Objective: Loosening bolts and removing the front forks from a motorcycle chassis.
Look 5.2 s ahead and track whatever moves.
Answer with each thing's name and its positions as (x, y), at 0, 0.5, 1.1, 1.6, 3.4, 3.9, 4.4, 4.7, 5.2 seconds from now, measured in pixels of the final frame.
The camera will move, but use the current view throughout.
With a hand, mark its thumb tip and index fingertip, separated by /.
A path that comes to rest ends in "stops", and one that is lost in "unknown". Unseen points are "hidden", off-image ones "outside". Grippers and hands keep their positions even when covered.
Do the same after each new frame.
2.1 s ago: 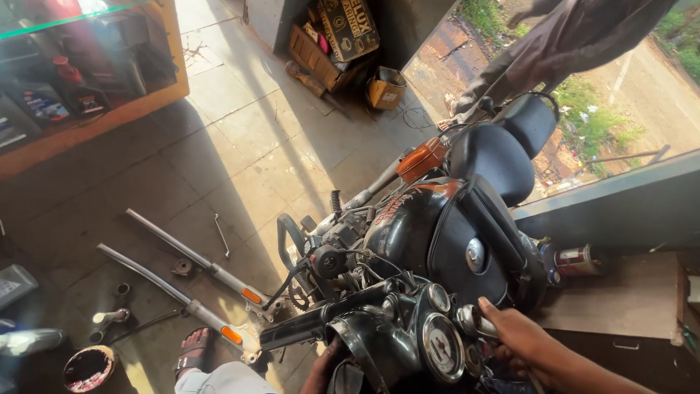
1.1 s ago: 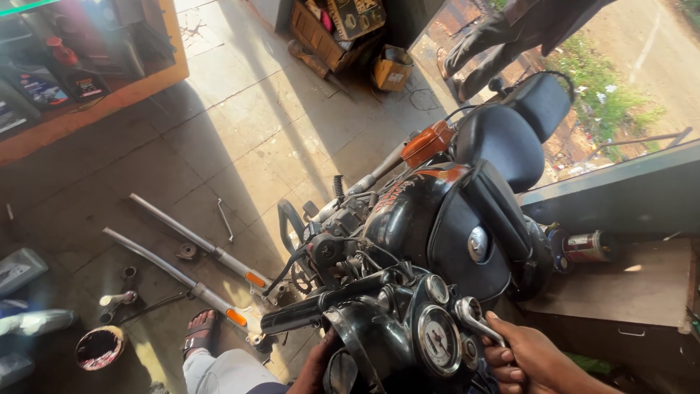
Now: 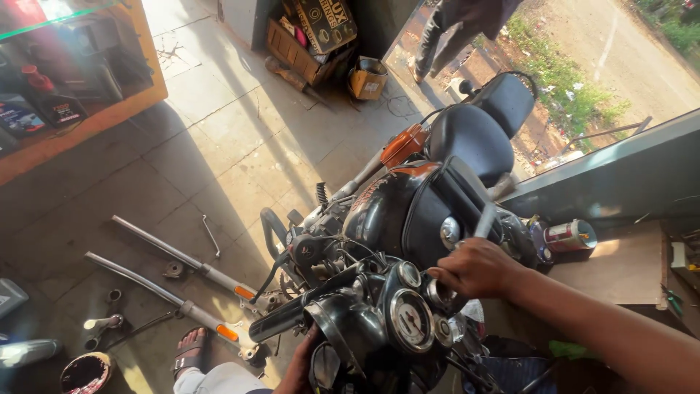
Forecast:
large offset ring spanner: (475, 245) (524, 326) (488, 259) (509, 326) (489, 325) (484, 238) (467, 230) (489, 334) (515, 270)
left hand: (317, 322)/(340, 317) (322, 317)/(354, 317) (319, 323)/(346, 325) (322, 321)/(348, 318) unknown
right hand: (433, 273)/(456, 283) (503, 274)/(511, 317) (436, 269)/(462, 284) (477, 276)/(494, 318) (465, 272)/(478, 311) (440, 269)/(463, 279) (429, 274)/(455, 281) (457, 284)/(472, 323) (451, 271)/(469, 292)

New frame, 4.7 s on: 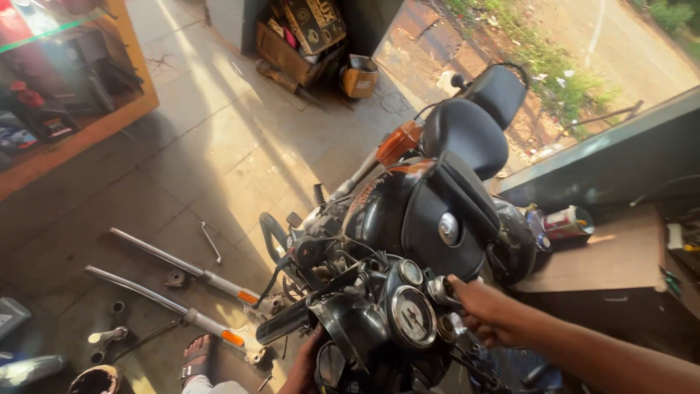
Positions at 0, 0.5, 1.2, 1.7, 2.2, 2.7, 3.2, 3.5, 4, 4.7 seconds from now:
large offset ring spanner: (487, 323) (509, 259) (491, 335) (478, 249) (492, 336) (479, 243) (499, 334) (504, 317) (462, 229) (512, 281)
chrome steering stem nut: (436, 288) (438, 289) (438, 289) (440, 298) (439, 293) (442, 298) (441, 296) (441, 296) (438, 293) (448, 279)
left hand: (319, 321)/(340, 318) (319, 327)/(344, 327) (321, 325)/(346, 329) (319, 332)/(346, 333) (323, 329)/(348, 329) (320, 331)/(347, 332) (324, 329)/(345, 332) (321, 328)/(346, 330) (318, 330)/(343, 330) (324, 327)/(350, 329)
right hand: (453, 275)/(469, 313) (446, 263)/(465, 282) (463, 280)/(473, 317) (435, 268)/(457, 280) (460, 283)/(480, 322) (436, 272)/(457, 280) (464, 284)/(476, 319) (464, 277)/(472, 282) (425, 273)/(447, 278) (457, 264)/(480, 293)

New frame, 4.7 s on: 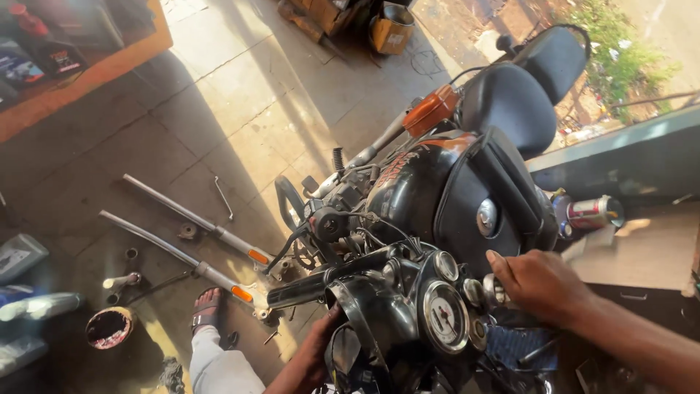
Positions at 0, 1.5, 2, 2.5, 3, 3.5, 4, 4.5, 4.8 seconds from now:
large offset ring spanner: (552, 280) hidden outside (572, 357) (563, 249) outside (601, 338) (560, 268) (524, 380)
chrome steering stem nut: (472, 290) (472, 290) (472, 290) (472, 290) (463, 257) (474, 267) (476, 268) (469, 260) (477, 266)

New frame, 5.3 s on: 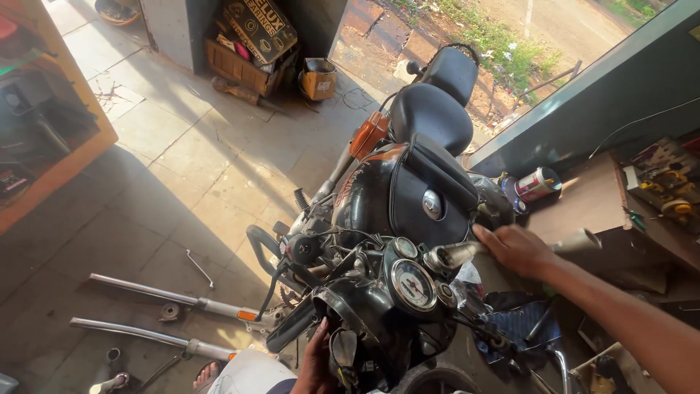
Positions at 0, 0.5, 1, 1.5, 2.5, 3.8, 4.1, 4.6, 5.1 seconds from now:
large offset ring spanner: (516, 248) (513, 286) (516, 254) (475, 222) (537, 285) (591, 349) (589, 361) (518, 288) (494, 240)
right hand: (482, 237)/(480, 232) (476, 252)/(486, 279) (484, 247)/(487, 243) (452, 214)/(467, 225) (505, 267)/(507, 265) (577, 291)/(576, 352) (568, 300)/(560, 348) (487, 266)/(504, 295) (456, 236)/(478, 250)

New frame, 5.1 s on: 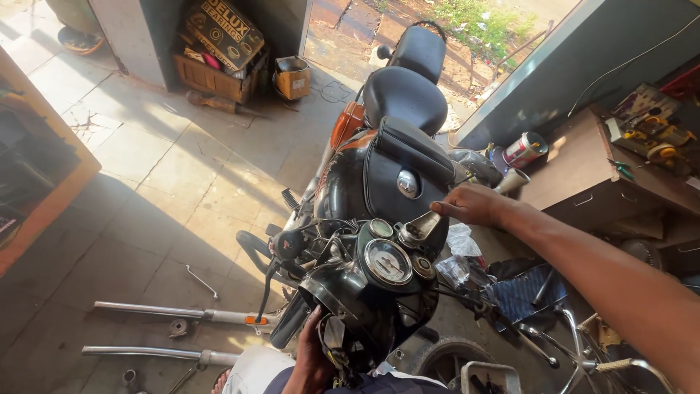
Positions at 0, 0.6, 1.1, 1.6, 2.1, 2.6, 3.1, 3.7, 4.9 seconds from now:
large offset ring spanner: (470, 204) (482, 219) (477, 212) (497, 269) (487, 219) (450, 211) (499, 246) (482, 267) (504, 242)
right hand: (433, 205)/(458, 216) (438, 213)/(466, 233) (427, 207)/(462, 229) (475, 214)/(480, 262) (442, 206)/(450, 214) (416, 210)/(436, 220) (448, 218)/(450, 225) (427, 227)/(455, 254) (454, 220)/(457, 228)

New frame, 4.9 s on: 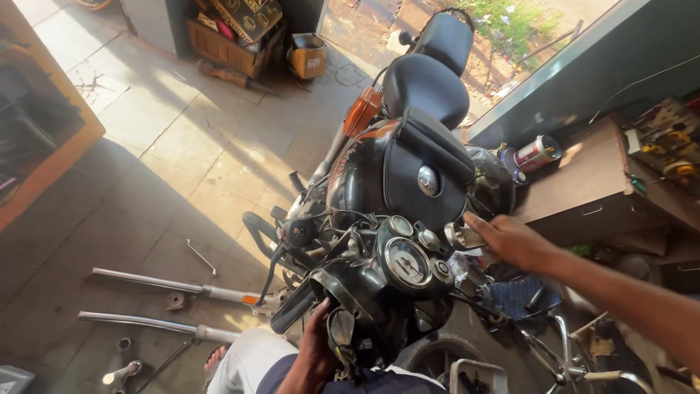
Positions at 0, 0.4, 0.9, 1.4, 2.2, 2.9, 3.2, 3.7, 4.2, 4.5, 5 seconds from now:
large offset ring spanner: (518, 254) (455, 190) (502, 256) (457, 193) (463, 202) (505, 258) (458, 203) (501, 281) (476, 207) (457, 210) (495, 238)
chrome steering stem nut: (428, 238) (418, 234) (417, 241) (423, 238) (420, 244) (414, 249) (416, 246) (416, 244) (420, 245) (418, 245) (416, 250)
left hand: (326, 301)/(345, 300) (320, 304)/(340, 302) (321, 304)/(343, 302) (321, 304)/(339, 303) (319, 309)/(334, 307) (316, 313)/(334, 309) (317, 311)/(336, 308) (317, 310)/(333, 311) (319, 311)/(337, 309) stops
right hand: (469, 226)/(470, 234) (416, 219)/(440, 225) (448, 222)/(478, 250) (418, 220)/(445, 223) (421, 223)/(447, 231) (455, 222)/(477, 260) (415, 229)/(437, 236) (423, 235)/(455, 262) (419, 229)/(453, 239) (409, 231)/(442, 235) (441, 221)/(473, 252)

